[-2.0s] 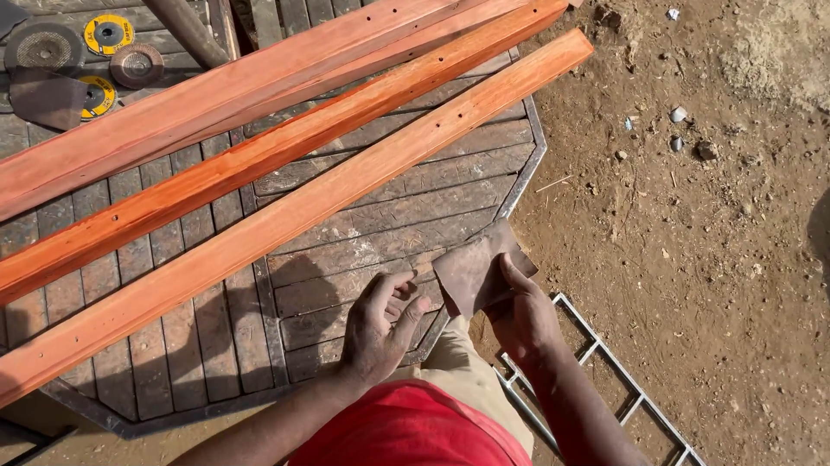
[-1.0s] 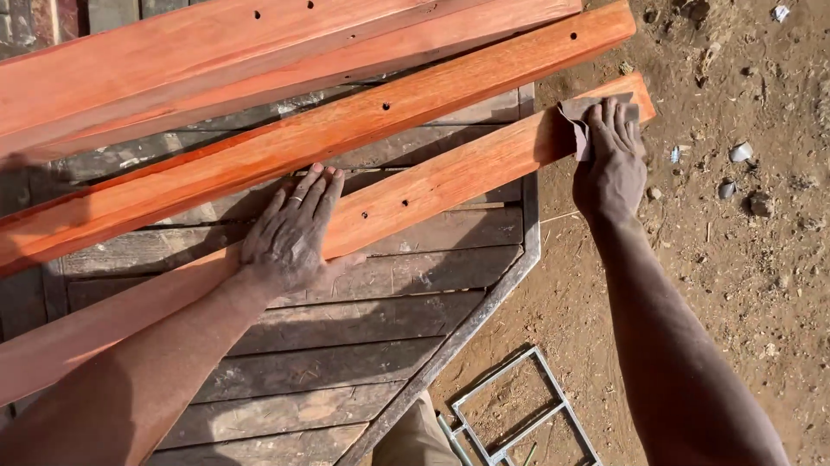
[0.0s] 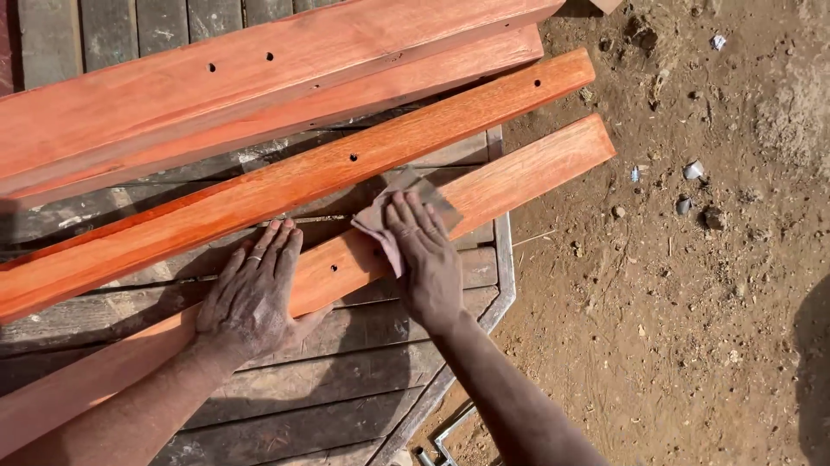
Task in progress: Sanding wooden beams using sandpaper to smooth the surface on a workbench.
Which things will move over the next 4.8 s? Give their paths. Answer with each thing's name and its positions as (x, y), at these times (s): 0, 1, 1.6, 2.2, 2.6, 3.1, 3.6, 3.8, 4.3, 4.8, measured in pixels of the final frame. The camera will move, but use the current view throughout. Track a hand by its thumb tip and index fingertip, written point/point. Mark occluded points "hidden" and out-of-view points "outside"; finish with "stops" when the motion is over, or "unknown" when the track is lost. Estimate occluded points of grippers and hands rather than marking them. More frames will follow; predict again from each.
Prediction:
folded brown sandpaper sheet: (405, 217) (382, 260) (551, 166) (448, 198) (536, 162) (552, 131) (441, 231) (602, 147) (485, 168) (367, 260)
pale orange wooden beam: (117, 369) (115, 369) (117, 367) (123, 363) (131, 362) (129, 360) (131, 361) (127, 364) (123, 359) (62, 397)
left hand: (325, 318)/(295, 235) (316, 309)/(292, 231) (325, 311)/(296, 231) (319, 310)/(289, 233) (319, 310)/(290, 231) (320, 310)/(291, 230) (319, 312)/(291, 234) (321, 313)/(293, 236) (319, 310)/(285, 232) (331, 331)/(298, 264)
right hand: (406, 238)/(402, 209) (407, 266)/(391, 236) (509, 211)/(511, 171) (465, 218)/(451, 182) (550, 182)/(537, 142) (537, 178)/(521, 134) (465, 254)/(453, 220) (568, 178)/(579, 146) (448, 237)/(453, 197) (380, 261)/(372, 254)

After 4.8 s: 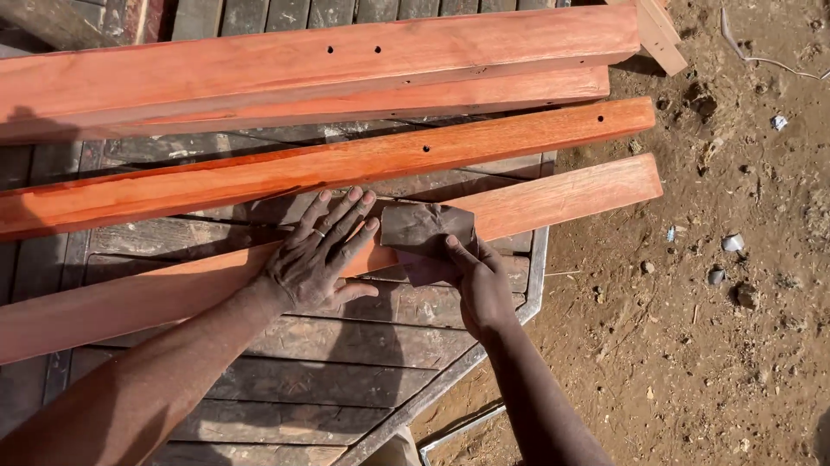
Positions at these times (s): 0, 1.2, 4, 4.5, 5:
folded brown sandpaper sheet: (427, 238) (348, 249) (13, 315) outside (111, 319)
pale orange wooden beam: (130, 304) (111, 311) hidden hidden (143, 295)
left hand: (383, 292)/(378, 223) (362, 270)/(377, 234) (54, 329)/(27, 304) outside (138, 334)/(119, 293)
right hand: (439, 241)/(431, 236) (466, 154)/(494, 155) unknown

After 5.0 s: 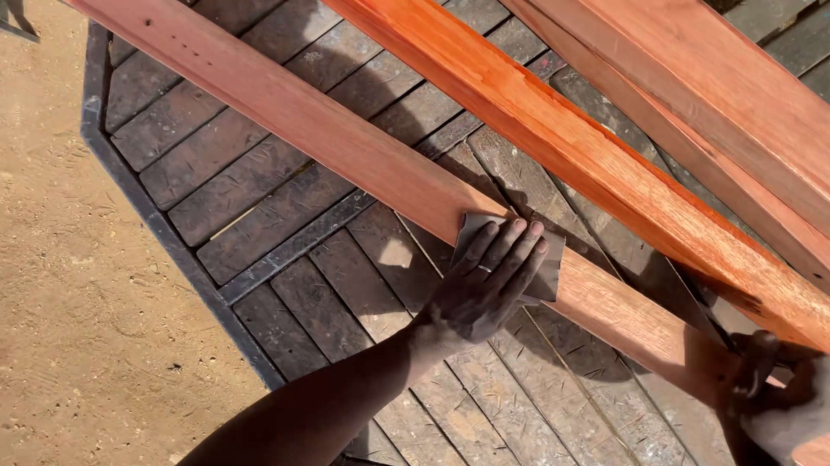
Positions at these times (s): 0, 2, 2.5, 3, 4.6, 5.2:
folded brown sandpaper sheet: (514, 256) outside outside outside outside (685, 312)
pale orange wooden beam: (434, 198) hidden hidden (392, 177) (466, 222) (423, 203)
left hand: (530, 293)/(546, 244) outside outside outside (479, 140)/(467, 139) (432, 126)/(419, 145)

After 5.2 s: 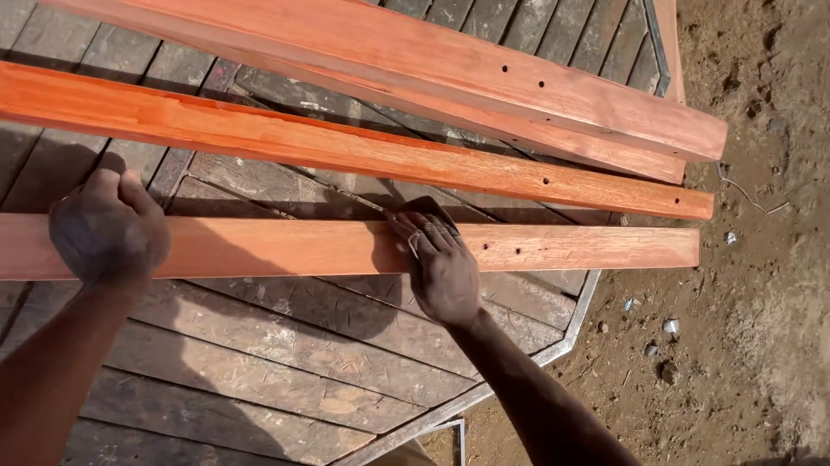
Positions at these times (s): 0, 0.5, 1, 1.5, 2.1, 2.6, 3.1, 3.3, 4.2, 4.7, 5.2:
folded brown sandpaper sheet: (423, 223) (555, 243) (526, 274) (508, 379) (506, 386) (431, 461) outside outside outside (640, 278) (641, 265)
pale orange wooden beam: (182, 247) (208, 247) (239, 246) (213, 285) (184, 255) (184, 255) (184, 255) (184, 255) (184, 255) (216, 252) (213, 256)
right hand: (414, 249)/(401, 215) (559, 268)/(554, 237) (512, 314)/(505, 283) (541, 381)/(512, 364) (541, 383)/(512, 380) outside/(470, 440) (441, 463)/outside (460, 464)/outside (488, 458)/(480, 450) (640, 267)/(626, 292) (633, 252)/(612, 273)

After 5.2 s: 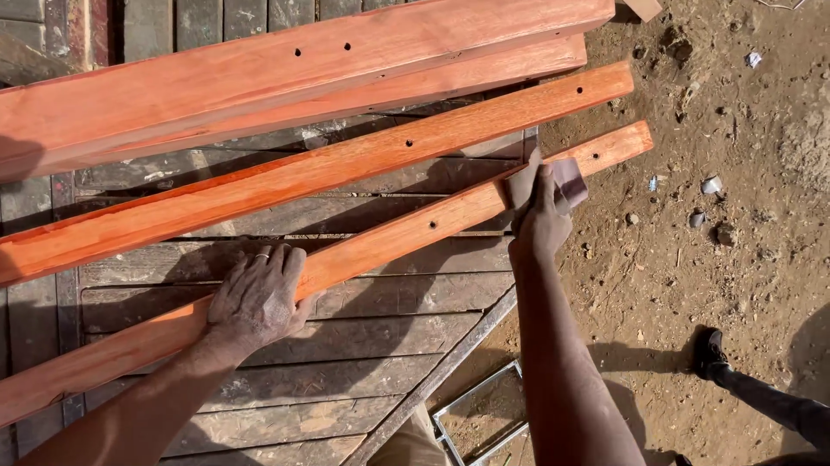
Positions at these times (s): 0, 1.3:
pale orange wooden beam: (136, 347) (178, 328)
right hand: (528, 175)/(524, 203) (559, 161)/(554, 180)

